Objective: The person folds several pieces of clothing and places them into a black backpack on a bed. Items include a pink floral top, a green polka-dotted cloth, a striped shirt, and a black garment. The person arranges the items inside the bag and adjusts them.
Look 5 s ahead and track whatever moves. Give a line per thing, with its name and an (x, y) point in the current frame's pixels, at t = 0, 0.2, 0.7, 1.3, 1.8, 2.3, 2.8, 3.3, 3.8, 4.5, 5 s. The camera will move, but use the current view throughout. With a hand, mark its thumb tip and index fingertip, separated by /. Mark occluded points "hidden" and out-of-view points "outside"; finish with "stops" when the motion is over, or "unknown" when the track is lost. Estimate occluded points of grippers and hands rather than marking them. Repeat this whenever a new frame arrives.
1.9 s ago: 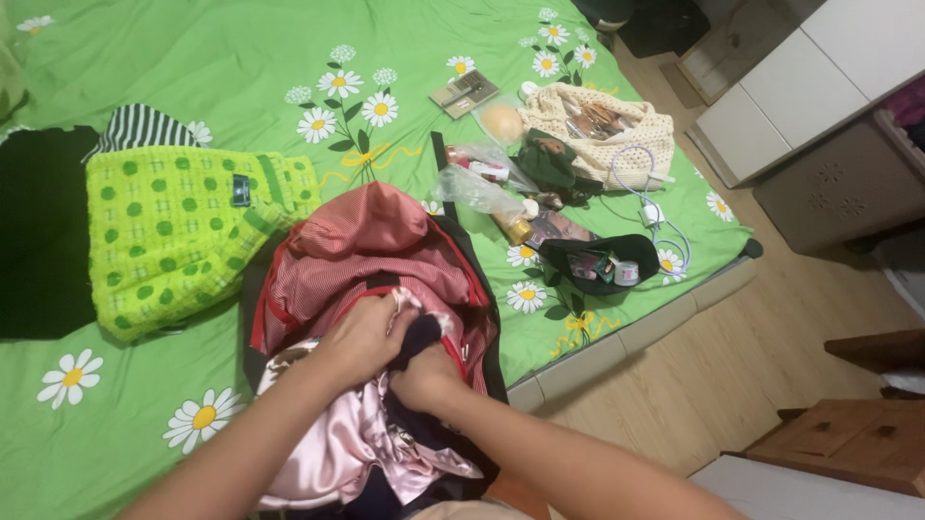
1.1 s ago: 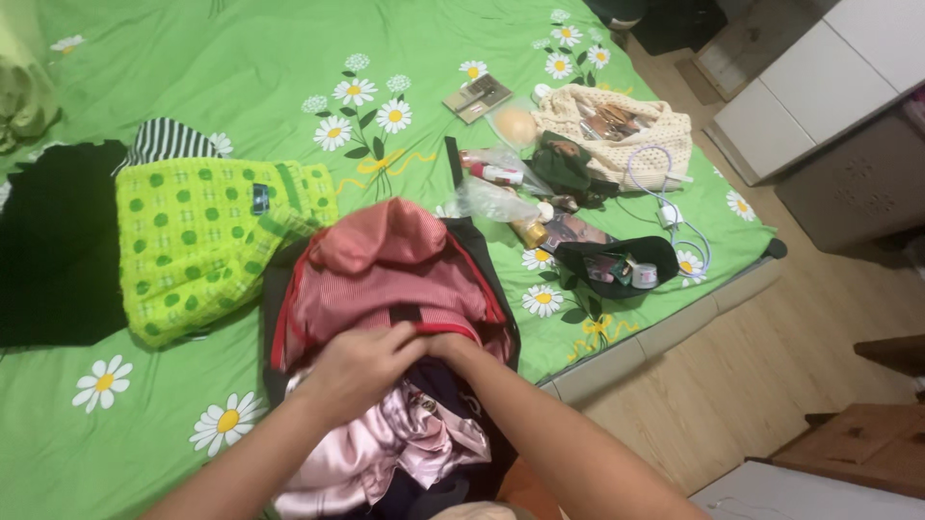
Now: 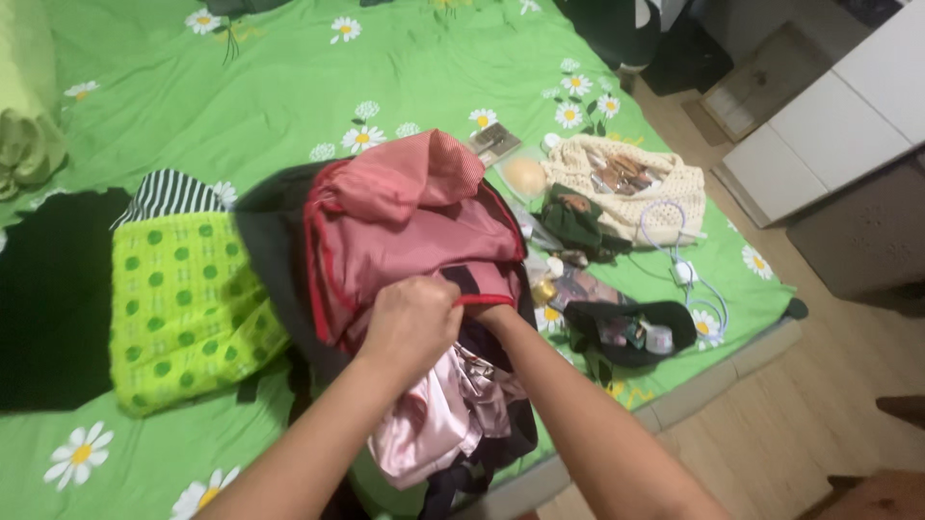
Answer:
black backpack with red lining: (397, 282) (408, 281) (406, 262) (409, 271) (396, 286) (399, 284) (398, 282) (402, 284) (397, 284) (396, 292) (398, 295)
pink satin and dark clothing bundle: (441, 412) (424, 378) (442, 374) (424, 363) (426, 362) (427, 363) (427, 365) (438, 359) (457, 346) (424, 357) (445, 367)
left hand: (454, 307)/(442, 312) (418, 300)/(402, 298) (427, 301)/(423, 295) (392, 313)/(387, 309) (378, 314)/(377, 304) (377, 318)/(364, 321) (378, 318)/(370, 317) (378, 326)/(370, 325) (384, 329)/(375, 335) (413, 326)/(407, 300) (448, 308)/(441, 284)
right hand: (431, 296)/(438, 269) (419, 315)/(431, 278) (410, 275)/(421, 253) (411, 313)/(414, 307) (397, 358)/(411, 326) (384, 341)/(393, 333) (389, 341)/(399, 339) (372, 347)/(385, 315) (352, 316)/(357, 300) (439, 338)/(453, 310) (440, 298)/(460, 287)

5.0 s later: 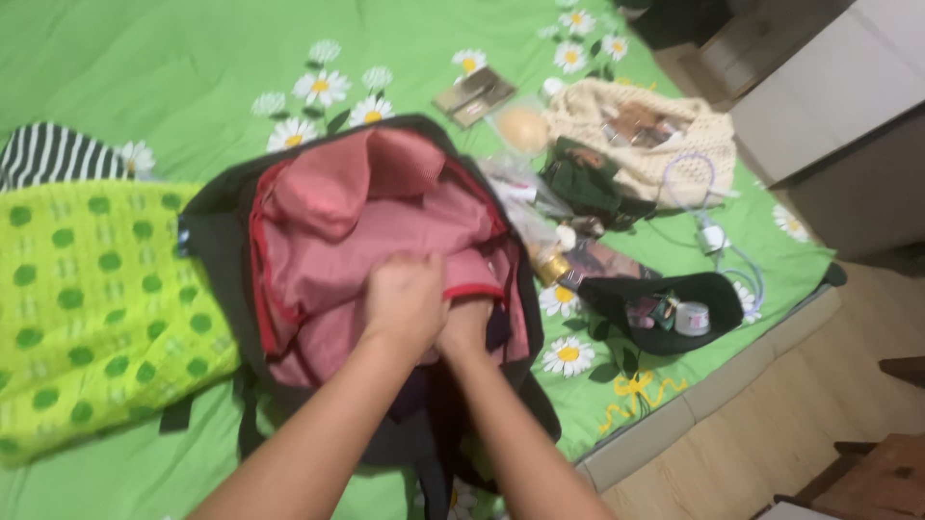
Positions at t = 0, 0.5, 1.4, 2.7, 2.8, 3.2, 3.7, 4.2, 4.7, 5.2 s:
black backpack with red lining: (376, 289) (375, 272) (369, 282) (355, 324) stops
green polka-dotted towel: (104, 311) (104, 311) (104, 311) (104, 311) (76, 284) (35, 306) outside outside outside outside
left hand: (437, 301)/(429, 273) (450, 291)/(452, 283) (369, 351)/(369, 349) (99, 317)/(13, 298) (61, 347)/outside (2, 320)/(19, 281) unknown
right hand: (426, 288)/(449, 274) (407, 290)/(409, 280) (365, 298)/(335, 300) (380, 355)/(393, 356) (359, 342)/(369, 342) (273, 328)/(279, 313) outside outside (92, 452)/(90, 371) outside

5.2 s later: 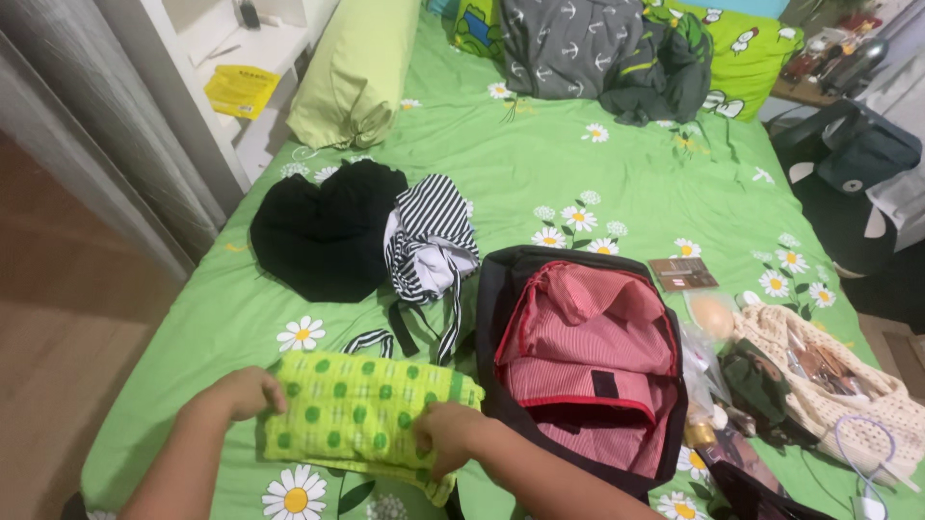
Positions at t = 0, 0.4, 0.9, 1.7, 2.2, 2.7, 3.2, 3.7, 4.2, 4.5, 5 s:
black backpack with red lining: (582, 368) (582, 368) (582, 368) (549, 348) (578, 327) (605, 330) (583, 340) (586, 342) (585, 340) (579, 342) (575, 339)
green polka-dotted towel: (369, 416) (369, 412) (460, 400) (714, 478) (653, 488) (572, 454) (583, 455) (573, 441) (542, 436) (545, 437) (556, 440)
left hand: (266, 398)/(285, 396) (326, 379)/(289, 381) (429, 373)/(437, 326) (568, 381)/(575, 372) (573, 323)/(578, 313) (599, 340)/(599, 328) (590, 357)/(587, 347) (582, 365)/(581, 356) (602, 371)/(598, 365) (580, 359)/(577, 341) (578, 367)/(576, 363)
right hand: (431, 467)/(424, 439) (426, 404)/(444, 354) (469, 424)/(456, 367) (751, 482)/(731, 463) outside/(671, 472) (609, 428)/(597, 418) (585, 395)/(596, 365) (556, 370)/(561, 361) (561, 318)/(571, 310) (554, 338)/(565, 326) (546, 332)/(554, 318)

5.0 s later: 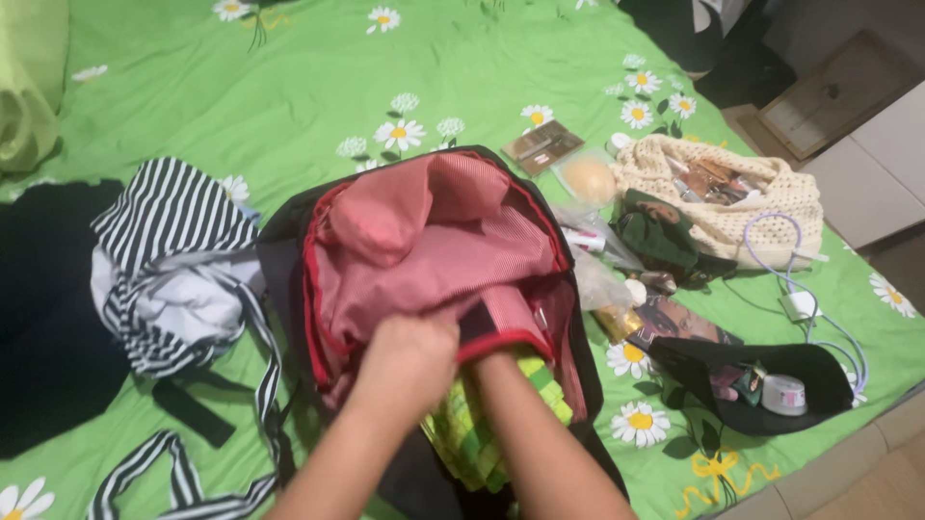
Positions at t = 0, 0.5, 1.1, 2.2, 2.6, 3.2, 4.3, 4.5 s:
black backpack with red lining: (434, 311) (432, 320) (421, 342) (438, 311) (443, 303) (440, 306) (430, 294) (448, 304)
green polka-dotted towel: (477, 422) (470, 421) (499, 377) (505, 406) stops
left hand: (445, 351)/(441, 347) (442, 359)/(435, 350) (461, 388)/(474, 376) (448, 404)/(454, 378) (441, 337)/(430, 287) (443, 332)/(428, 317) (422, 241)/(439, 251) (446, 291)/(441, 304)
right hand: (414, 302)/(421, 278) (440, 318)/(442, 289) outside (470, 314)/(479, 282) (478, 280)/(489, 249) (434, 316)/(438, 299) (413, 298)/(444, 273) (432, 313)/(433, 292)

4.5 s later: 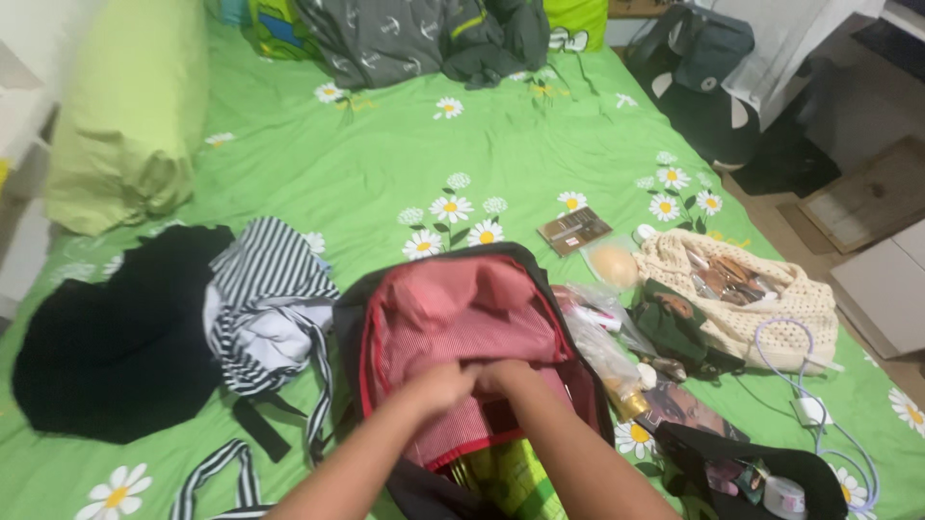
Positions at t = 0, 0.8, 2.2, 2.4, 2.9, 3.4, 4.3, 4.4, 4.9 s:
black backpack with red lining: (470, 376) (458, 395) (609, 441) (614, 439) (614, 342) (553, 319) (475, 314) (473, 313) (454, 339)
left hand: (469, 364)/(463, 375) (435, 505)/(445, 481) (638, 361)/(599, 368) (684, 362)/(633, 366) (494, 360)/(416, 324) (433, 378)/(431, 386) (450, 419)/(421, 352) (453, 427)/(426, 378) (474, 481)/(449, 463)
right hand: (455, 383)/(457, 362) (490, 432)/(494, 416) (607, 194)/(565, 198) (543, 242)/(520, 241) (638, 170)/(615, 170) (627, 99)/(608, 92) (495, 423)/(483, 406) (491, 399)/(475, 380) (451, 377)/(447, 375)

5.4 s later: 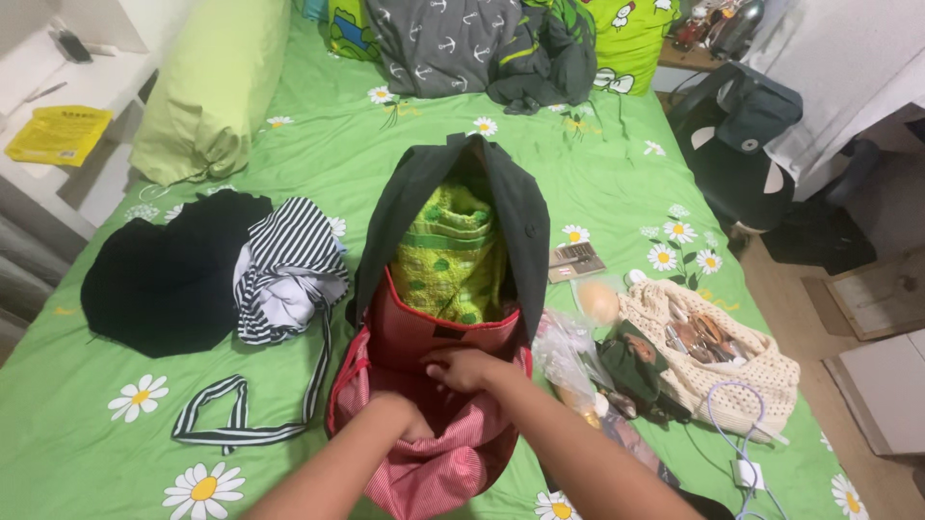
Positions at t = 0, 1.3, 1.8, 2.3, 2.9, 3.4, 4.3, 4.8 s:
black backpack with red lining: (441, 325) (449, 339) (449, 339) (441, 346) (467, 287) (458, 307) (470, 325) (469, 340)
green polka-dotted towel: (451, 257) (465, 271) (470, 274) (646, 148) (425, 344) (416, 377) (416, 392) (415, 405)
left hand: (425, 433)/(418, 419) (444, 303)/(431, 236) (449, 291)/(448, 255) (451, 358)/(437, 348) (450, 441)/(412, 433) (431, 469)/(425, 460) (378, 446)/(383, 438) (399, 488)/(390, 472)
right hand: (429, 368)/(422, 359) (472, 336)/(509, 261) (468, 325)/(520, 249) (604, 231)/(599, 204) (468, 348)/(455, 304) (465, 393)/(457, 375) (462, 436)/(443, 360) (451, 414)/(456, 376)

